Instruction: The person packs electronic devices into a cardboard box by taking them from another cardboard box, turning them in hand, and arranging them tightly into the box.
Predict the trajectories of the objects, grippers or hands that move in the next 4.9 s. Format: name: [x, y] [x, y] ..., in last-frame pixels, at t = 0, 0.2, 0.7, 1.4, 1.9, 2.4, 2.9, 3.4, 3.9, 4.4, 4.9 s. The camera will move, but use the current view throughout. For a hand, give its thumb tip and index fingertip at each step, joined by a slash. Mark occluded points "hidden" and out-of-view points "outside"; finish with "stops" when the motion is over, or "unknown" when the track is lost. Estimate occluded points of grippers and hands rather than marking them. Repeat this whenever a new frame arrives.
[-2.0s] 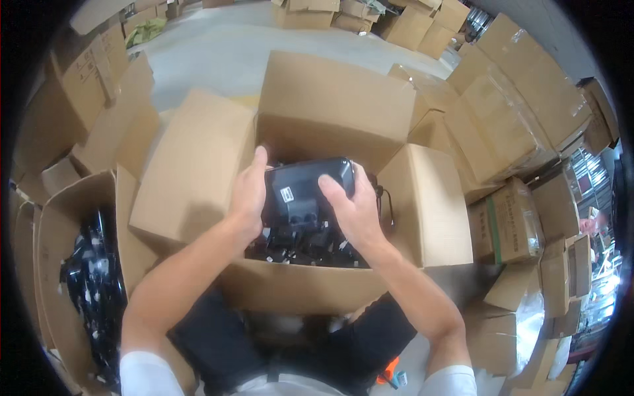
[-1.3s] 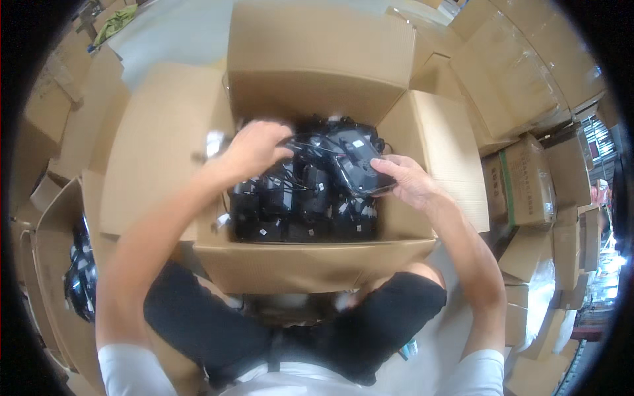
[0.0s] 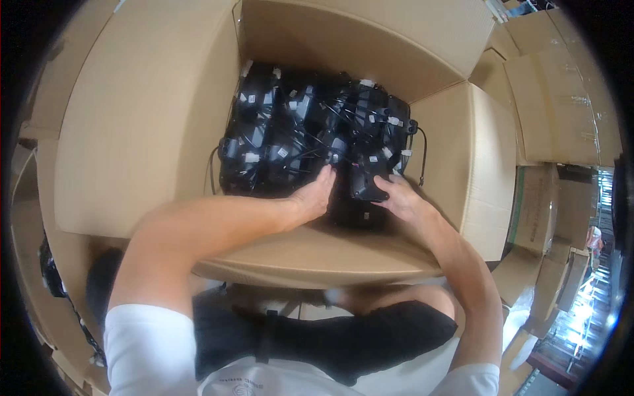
black electronic display unit with cables: [369, 176] [366, 173] [353, 170] hidden hidden hidden hidden hidden hidden hidden hidden
black electronic display unit with cables: hidden hidden hidden [123, 347] [71, 312] hidden [378, 34] [395, 117] [446, 98] [375, 111] [353, 129]
left hand: [319, 202]/[327, 183] [321, 193]/[329, 172] [309, 190]/[320, 166] [117, 359]/[103, 339] [118, 351]/[111, 334] unknown
right hand: [375, 177]/[371, 174] [367, 180]/[367, 178] [358, 173]/[365, 164] [388, 177]/[396, 178] [331, 210]/[334, 192] [366, 210]/[360, 176] [482, 113]/[458, 96] [423, 102]/[406, 94] [455, 122]/[468, 109] [473, 119]/[457, 90] [475, 119]/[464, 106]

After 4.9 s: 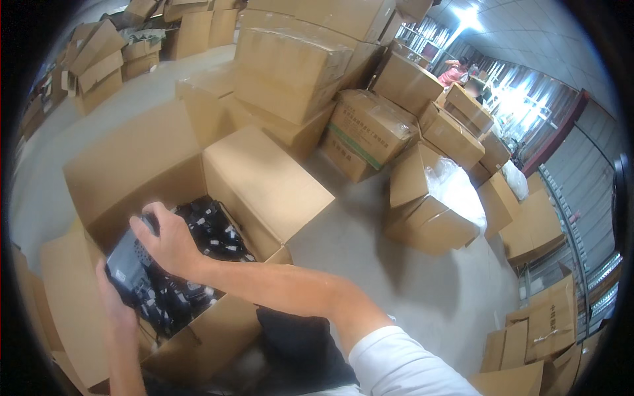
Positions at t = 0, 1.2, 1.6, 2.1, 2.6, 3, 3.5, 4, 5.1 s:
black electronic display unit with cables: [134, 262] [211, 262] [213, 267] [208, 238] [229, 245] [231, 246] [226, 243] [227, 247] [215, 258]
left hand: [101, 258]/[118, 252] [179, 261]/[175, 277] [223, 249]/[223, 241] [203, 212]/[198, 214] [221, 276]/[216, 261] [219, 273]/[216, 257] [204, 298]/[194, 271] [209, 301]/[192, 273] unknown
right hand: [135, 221]/[146, 211] [218, 262]/[232, 271] [216, 275]/[234, 279] [222, 241]/[233, 249] [242, 244]/[253, 237] [258, 246]/[245, 230] [254, 256]/[241, 236] [249, 255]/[238, 236] [233, 253]/[231, 238]

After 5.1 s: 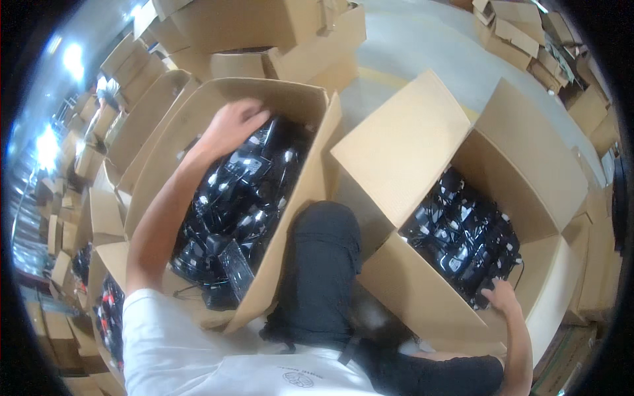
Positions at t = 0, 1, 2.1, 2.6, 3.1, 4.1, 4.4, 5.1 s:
black electronic display unit with cables: hidden hidden [238, 151] [200, 79] [512, 209] [508, 222] [504, 216] [500, 223]
left hand: [266, 115]/[257, 113] [273, 179]/[274, 166] [210, 156]/[221, 140] [186, 109]/[187, 76] [487, 222]/[495, 202] [491, 197]/[499, 196] [501, 193]/[489, 184] [496, 188]/[485, 194]
right hand: [484, 291]/[494, 285] [469, 291]/[478, 283] [471, 296]/[479, 285] [471, 283]/[478, 277] [558, 212]/[544, 189] [534, 236]/[529, 229] [529, 228]/[523, 220] [532, 225]/[525, 225]

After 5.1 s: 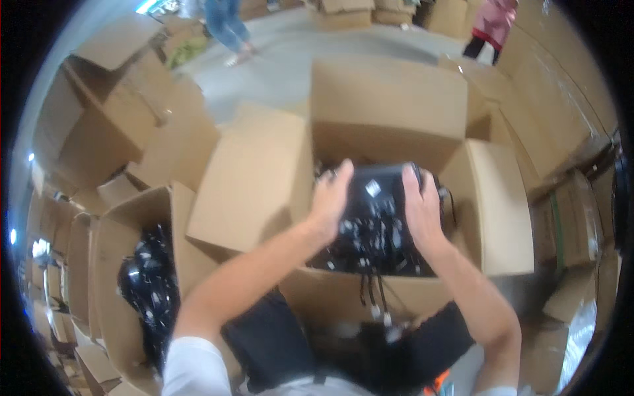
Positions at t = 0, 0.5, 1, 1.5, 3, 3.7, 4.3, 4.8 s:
black electronic display unit with cables: [376, 190] [386, 174] [409, 157] [398, 187] [337, 264] hidden hidden hidden
black electronic display unit with cables: hidden hidden hidden hidden hidden [127, 288] [134, 270] [131, 275]
left hand: [347, 162]/[348, 173] [373, 188]/[359, 151] [354, 182]/[348, 163] [321, 272]/[321, 273] [324, 239]/[323, 232] [111, 284]/[107, 283] [135, 283]/[125, 271] [130, 289]/[124, 286]
right hand: [409, 169]/[409, 170] [430, 172]/[432, 153] [422, 188]/[470, 136] [402, 201]/[427, 158] [336, 267]/[338, 257] [391, 229]/[395, 223] [409, 242]/[412, 232] [411, 247]/[413, 236]

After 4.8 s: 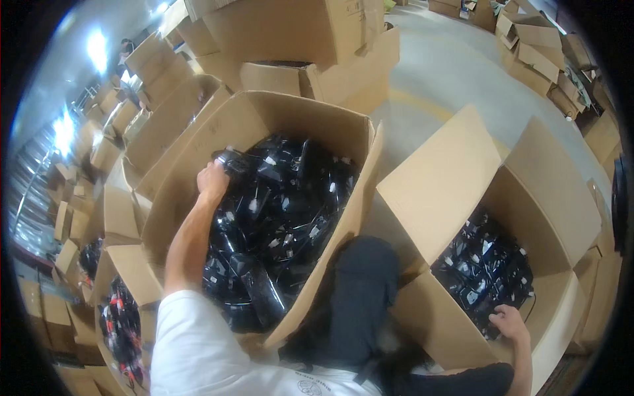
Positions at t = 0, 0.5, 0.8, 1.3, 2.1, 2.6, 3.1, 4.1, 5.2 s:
black electronic display unit with cables: [234, 164] [222, 168] [201, 209] [164, 201] [514, 273] [528, 236] [524, 255] [519, 207] [528, 239]
left hand: [222, 176]/[218, 169] [200, 178]/[191, 168] [185, 179]/[181, 175] [122, 140]/[131, 138] [600, 215]/[582, 201] [551, 181]/[543, 187] [540, 206]/[533, 210] [499, 155]/[500, 176] [531, 201]/[517, 207]
right hand: [493, 318]/[497, 311] [491, 315]/[496, 310] [493, 310]/[497, 303] [490, 300]/[495, 287] [507, 277]/[483, 260] [506, 279]/[500, 275] [495, 258]/[492, 262] [538, 261]/[539, 249] [542, 258]/[542, 238]

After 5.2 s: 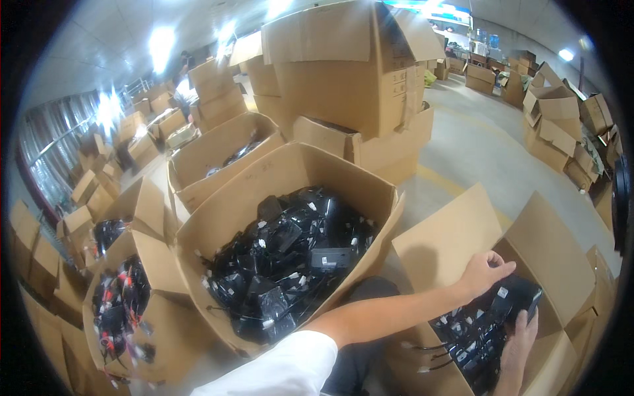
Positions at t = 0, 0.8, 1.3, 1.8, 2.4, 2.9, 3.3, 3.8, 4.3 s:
black electronic display unit with cables: [513, 300] [528, 288] [511, 302] [508, 311] [506, 311] [518, 308] [561, 308] [500, 352] [540, 334]
left hand: [513, 263]/[503, 270] [485, 279]/[474, 276] [504, 270]/[504, 271] [514, 282]/[511, 274] [517, 280]/[511, 272] [519, 278]/[516, 275] [508, 256]/[510, 255] [513, 280]/[512, 277] [515, 287]/[514, 279]
right hand: [521, 311]/[524, 297] [545, 304]/[541, 300] [533, 309]/[526, 305] [539, 311]/[522, 305] [538, 314]/[522, 308] [525, 321]/[528, 309] [559, 328]/[579, 315] [501, 352]/[513, 338] [544, 343]/[561, 318]

